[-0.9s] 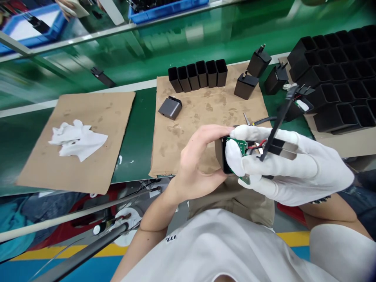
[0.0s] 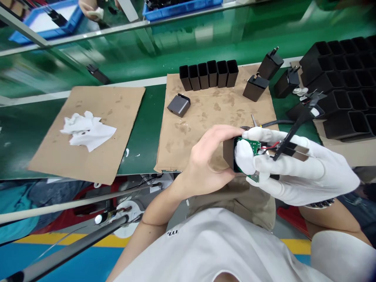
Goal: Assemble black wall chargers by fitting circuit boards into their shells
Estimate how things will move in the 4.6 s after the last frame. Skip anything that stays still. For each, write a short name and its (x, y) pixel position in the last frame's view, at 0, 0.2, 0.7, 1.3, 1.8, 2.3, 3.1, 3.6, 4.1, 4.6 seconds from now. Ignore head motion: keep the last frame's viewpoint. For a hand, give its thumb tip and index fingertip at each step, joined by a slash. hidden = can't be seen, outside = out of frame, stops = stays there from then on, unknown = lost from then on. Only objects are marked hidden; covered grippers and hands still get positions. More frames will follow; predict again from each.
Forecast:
black charger shell: (230, 154) (229, 150) (232, 143) (232, 156) (228, 139) (229, 139) (219, 140) (231, 139) (225, 134) (228, 118)
green circuit board with plug cap: (248, 156) (243, 150) (233, 140) (231, 145) (232, 131) hidden hidden hidden hidden hidden
left hand: (246, 162)/(251, 137) (236, 159)/(243, 135) (238, 159)/(232, 131) (232, 175)/(240, 141) (232, 144)/(232, 127) (217, 152)/(212, 133) (215, 141)/(221, 129) (207, 133)/(213, 132) (205, 138)/(208, 136) (208, 142)/(213, 141)
right hand: (248, 172)/(246, 174) (247, 162)/(235, 159) (246, 142)/(238, 123) (244, 138)/(239, 118) (236, 135)/(234, 131) (230, 146)/(226, 136) (222, 149)/(218, 139) (220, 144)/(217, 133) (229, 127)/(226, 126) (236, 119)/(218, 125)

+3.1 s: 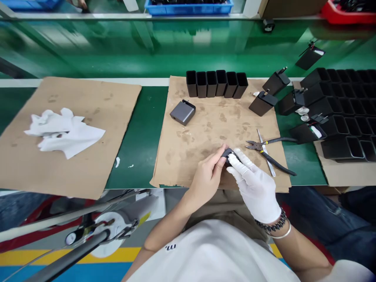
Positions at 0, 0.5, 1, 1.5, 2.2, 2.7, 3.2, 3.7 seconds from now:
black charger shell: (228, 157) (240, 156) (237, 153) (243, 138) (226, 154) stops
left hand: (224, 158)/(230, 144) (217, 149)/(222, 148) (214, 154)/(216, 151) (216, 157)/(220, 157) (214, 155)/(220, 150) (216, 150)/(219, 152) (216, 151)/(219, 151) (201, 149)/(203, 146)
right hand: (231, 166)/(227, 155) (227, 160)/(225, 147) (244, 147)/(237, 144) (252, 139)/(233, 144) (222, 158)/(222, 147) (220, 156)/(220, 142) (218, 157)/(218, 151) (219, 156)/(218, 147)

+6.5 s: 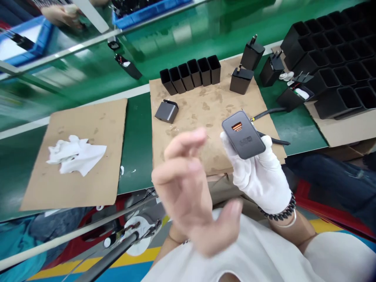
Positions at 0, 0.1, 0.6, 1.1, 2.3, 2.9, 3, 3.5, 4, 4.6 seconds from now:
black charger shell: (243, 136) hidden hidden hidden (160, 24) stops
black wall charger: (241, 80) (241, 80) (241, 80) (241, 80) (241, 80) (214, 138) (210, 138) (209, 144) (208, 148) (211, 148)
left hand: (245, 189)/(205, 151) (256, 159)/(199, 108) (243, 160)/(184, 107) (233, 162)/(197, 121) (196, 147)/(200, 140) (219, 148)/(198, 124) (217, 146)/(199, 127) (217, 150)/(205, 132) (211, 155)/(205, 142) (196, 146)/(200, 137)
right hand: (253, 128)/(219, 130) (256, 136)/(229, 133) (248, 149)/(244, 148) (238, 125)/(227, 114) (204, 10)/(214, 16) (209, 139)/(199, 121) (205, 138)/(198, 114) (215, 141)/(207, 137) (208, 149)/(200, 148) (208, 152)/(205, 136)

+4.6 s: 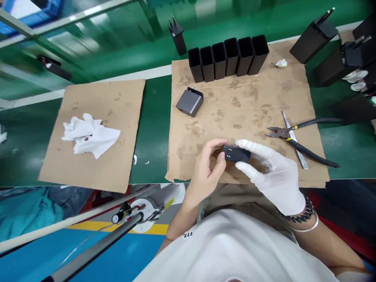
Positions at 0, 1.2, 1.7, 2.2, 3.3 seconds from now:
black wall charger: (236, 154) (243, 149) (244, 146) (273, 140) (310, 164)
left hand: (223, 153)/(229, 143) (211, 150)/(213, 144) (222, 150)/(223, 145) (224, 154)/(223, 148) (225, 155)/(225, 149)
right hand: (236, 162)/(236, 143) (241, 152)/(237, 147) (242, 148)/(238, 143) (277, 129)/(256, 135) (314, 156)/(305, 157)

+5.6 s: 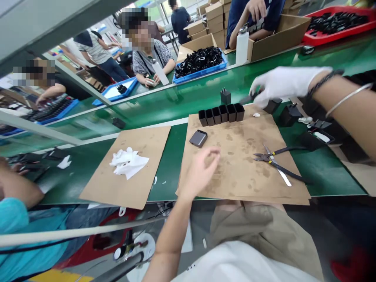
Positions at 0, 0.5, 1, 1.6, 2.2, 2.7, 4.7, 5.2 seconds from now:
black charger shell: (203, 118) (201, 116) (222, 173) (239, 184) (241, 194) (211, 197) (223, 184) (222, 182)
green circuit board with plug cap: (251, 97) (247, 137) (254, 139) (260, 157) (273, 199) (231, 194) hidden hidden
left hand: (219, 156)/(222, 153) (206, 123)/(204, 111) (232, 182)/(221, 162) (259, 200)/(244, 166) (261, 211)/(255, 173) (235, 218)/(222, 177) (238, 200)/(231, 164) (229, 194)/(227, 163)
right hand: (253, 101)/(253, 97) (257, 149)/(241, 144) (259, 138)/(246, 128) unknown

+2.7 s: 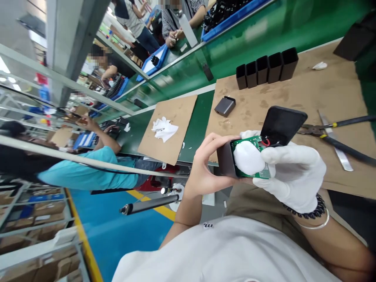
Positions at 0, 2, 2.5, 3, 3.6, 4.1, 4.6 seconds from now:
black charger shell: (228, 159) (244, 148) (245, 147) (245, 142) (252, 147) (248, 137) (263, 142)
green circuit board with plug cap: (251, 157) hidden hidden hidden (254, 148) (265, 138) (275, 136)
left hand: (253, 184)/(243, 140) (259, 166)/(259, 128) (248, 159)/(254, 128) (251, 168)/(260, 127) (261, 168)/(254, 136) (246, 138)/(254, 133) (267, 148)/(266, 132)

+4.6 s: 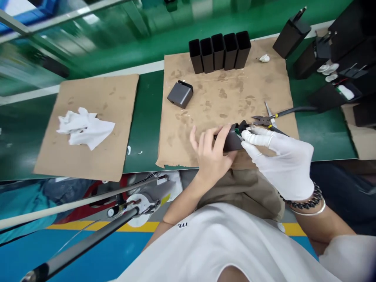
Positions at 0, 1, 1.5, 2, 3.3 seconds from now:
black charger shell: (229, 139) (226, 132) (241, 125) (235, 124) (233, 129)
left hand: (231, 142)/(230, 126) (223, 147)/(221, 131) (205, 141)/(204, 130) (199, 138)/(197, 130) (224, 129)/(230, 120)
right hand: (245, 142)/(238, 138) (227, 137)/(224, 132) (236, 136)/(229, 126) (241, 137)/(235, 126) (234, 138)/(226, 128)

